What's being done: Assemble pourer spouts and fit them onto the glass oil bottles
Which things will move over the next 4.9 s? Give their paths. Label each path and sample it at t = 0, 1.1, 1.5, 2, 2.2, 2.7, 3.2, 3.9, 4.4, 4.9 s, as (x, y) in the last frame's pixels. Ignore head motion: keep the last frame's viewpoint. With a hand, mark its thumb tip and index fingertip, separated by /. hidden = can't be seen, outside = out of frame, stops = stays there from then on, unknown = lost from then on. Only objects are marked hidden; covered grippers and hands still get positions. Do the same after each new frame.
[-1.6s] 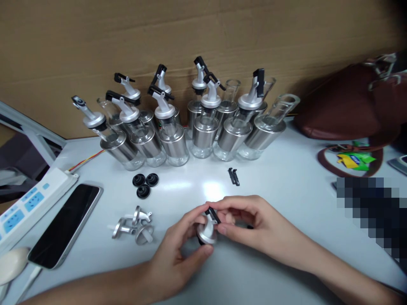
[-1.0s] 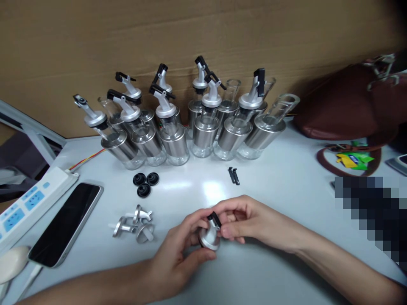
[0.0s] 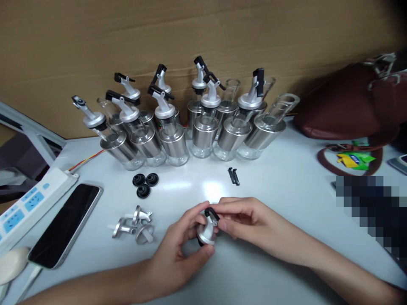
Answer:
silver pourer spout with black lever: (208, 228) (210, 234) (211, 236) (211, 239) (211, 239) (239, 209) (273, 217) (244, 199) (279, 224) (295, 185)
left hand: (213, 247)/(209, 207) (209, 250)/(212, 213) (210, 254)/(214, 216) (214, 264)/(203, 219) (215, 267)/(205, 218) (197, 227)/(201, 208) (196, 228)/(204, 213) (204, 236)/(209, 218) (211, 212)/(245, 203) (233, 87)/(239, 81)
right hand: (214, 224)/(200, 226) (216, 240)/(216, 229) (220, 250)/(211, 226) (213, 250)/(214, 233) (210, 252)/(214, 237) (241, 211)/(228, 220) (257, 192)/(273, 224) (238, 199)/(223, 186) (268, 223)/(252, 218) (301, 182)/(263, 162)

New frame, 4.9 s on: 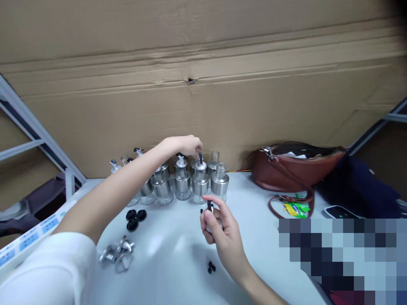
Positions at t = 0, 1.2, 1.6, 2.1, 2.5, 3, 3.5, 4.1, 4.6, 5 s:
silver pourer spout with black lever: (211, 213) (194, 206) (173, 201) (171, 205) (170, 209) (165, 217) (166, 223) (191, 187) (200, 166) (200, 165)
glass oil bottle with steel sleeve: (196, 164) (171, 265) (170, 258) (168, 255) (166, 258) (163, 265) (165, 269) (177, 214) (193, 186) (196, 184)
left hand: (196, 158)/(200, 154) (179, 239)/(168, 199) (174, 230)/(163, 197) (172, 233)/(170, 204) (173, 239)/(167, 208) (166, 244)/(163, 225) (168, 245)/(163, 233) (171, 246)/(166, 214) (190, 281)/(178, 288) (192, 284)/(179, 287)
right hand: (206, 208)/(202, 200) (194, 220)/(184, 205) (174, 216)/(165, 200) (170, 244)/(165, 203) (171, 234)/(165, 213) (165, 233)/(157, 227) (170, 241)/(171, 204) (195, 199)/(201, 174) (199, 175)/(206, 160) (201, 172)/(204, 158)

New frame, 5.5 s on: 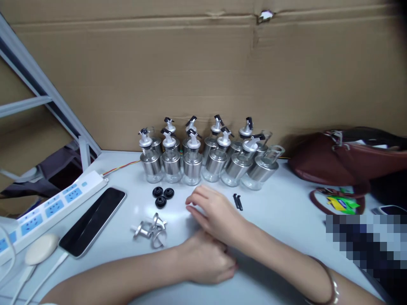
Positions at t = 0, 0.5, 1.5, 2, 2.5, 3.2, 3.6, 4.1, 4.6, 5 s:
silver spout body: (158, 222) (159, 221) (235, 216) (232, 227) (233, 233) (232, 233) (231, 235) (230, 236) (231, 235) (233, 233)
small black spout tip: hidden hidden hidden hidden (253, 248) (243, 210) (236, 218) (236, 219) (238, 227) (238, 225)
left hand: (231, 266)/(223, 262) (231, 269)/(223, 262) (231, 235)/(220, 220) (244, 257)/(240, 243) (244, 254)/(239, 244) (243, 255)/(241, 245) (238, 249)/(241, 246) (228, 246)/(237, 246) (226, 254)/(236, 256) (235, 260)/(241, 253)
right hand: (189, 206)/(187, 210) (168, 221)/(165, 221) (239, 205)/(238, 209) (230, 216)/(230, 221) (251, 246)/(248, 253) (241, 207)/(240, 213) (234, 213)/(242, 219) (235, 216)/(231, 219) (237, 217)/(225, 227) (238, 215)/(227, 225)

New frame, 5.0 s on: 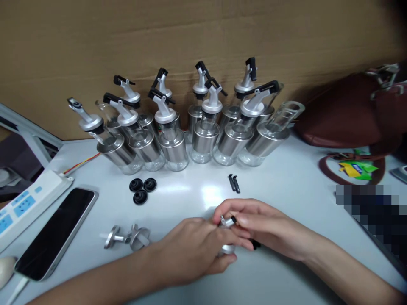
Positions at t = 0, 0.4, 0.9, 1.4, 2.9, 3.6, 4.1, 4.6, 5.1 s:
silver spout body: (226, 236) (232, 219) (229, 207) (234, 192) (216, 216) (219, 205) (220, 211) (215, 219) (215, 215)
black rubber stopper: (149, 185) (157, 184) (167, 183) (207, 204) (207, 216) (215, 211) (217, 219) (216, 227) (215, 224)
left hand: (231, 258)/(238, 247) (172, 204)/(176, 191) (164, 186)/(166, 187) (208, 206)/(203, 202) (212, 220)/(208, 218) (209, 210)/(210, 209) (214, 222)/(215, 214) (207, 239)/(200, 226) (209, 232)/(198, 220)
right hand: (233, 218)/(218, 227) (230, 200)/(231, 209) (233, 192)/(231, 202) (243, 180)/(239, 186) (221, 214)/(223, 223) (216, 220)/(206, 207) (218, 225)/(212, 211) (222, 242)/(217, 227) (222, 238)/(216, 225)

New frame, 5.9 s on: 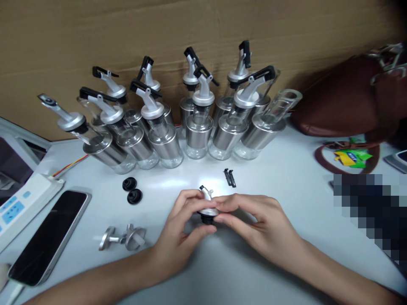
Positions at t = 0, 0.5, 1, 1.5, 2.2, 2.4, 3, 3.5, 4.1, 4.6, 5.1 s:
silver spout body: (208, 204) (211, 212) (212, 211) (213, 212) (212, 212) (212, 212) (212, 217) (213, 224) (210, 213) (214, 216) (214, 216)
black rubber stopper: (207, 219) (211, 224) (213, 224) (213, 225) (212, 225) (212, 225) (213, 231) (214, 241) (210, 227) (214, 230) (215, 230)
small black spout tip: (202, 188) (203, 194) (206, 194) (206, 193) (204, 192) hidden hidden hidden (201, 193) (207, 196) (206, 196)
black plastic lever: (231, 177) (232, 177) (229, 175) (215, 191) (212, 190) (212, 191) (213, 197) (211, 202) (218, 189) (215, 192) (214, 195)
left hand: (212, 226)/(216, 206) (212, 228)/(221, 212) (219, 233)/(220, 208) (219, 232)/(227, 215) (219, 234)/(226, 213) (218, 234)/(226, 213) (219, 240)/(224, 219) (220, 255)/(225, 225) (215, 233)/(223, 215) (220, 243)/(204, 200) (221, 241)/(198, 188)
right hand: (219, 214)/(219, 224) (240, 185)/(241, 187) (241, 184)/(240, 190) (232, 201)/(230, 210) (232, 203)/(226, 208) (229, 203)/(224, 208) (215, 210)/(224, 213) (216, 217)/(222, 224) (228, 197)/(232, 203) (233, 201)/(226, 205) (231, 205)/(225, 209)

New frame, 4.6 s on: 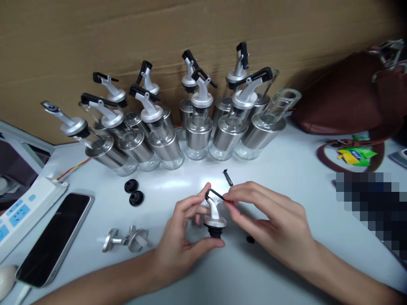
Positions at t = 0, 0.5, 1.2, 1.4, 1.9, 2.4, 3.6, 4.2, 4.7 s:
silver spout body: (214, 217) (215, 217) (213, 213) (211, 213) (217, 221) (222, 226) (212, 213) (212, 215) (208, 211)
black rubber stopper: (215, 231) (216, 231) (213, 226) (212, 226) (215, 234) (218, 240) hidden hidden hidden
black plastic lever: (216, 193) (215, 196) (215, 193) (215, 193) (219, 200) (225, 204) (215, 199) (215, 200) (215, 197)
left hand: (221, 244)/(205, 201) (222, 242)/(199, 190) (221, 235)/(207, 189) (221, 235)/(205, 191) (222, 244)/(211, 196) (223, 250)/(217, 197) (214, 217)/(209, 195) (212, 215)/(211, 188) (215, 222)/(207, 187)
right hand: (233, 202)/(226, 206) (232, 206)/(226, 210) (232, 204)/(225, 206) (222, 212)/(218, 195) (225, 206)/(223, 208) (233, 205)/(219, 222) (217, 205)/(207, 216) (217, 202)/(206, 215) (217, 202)/(222, 221)

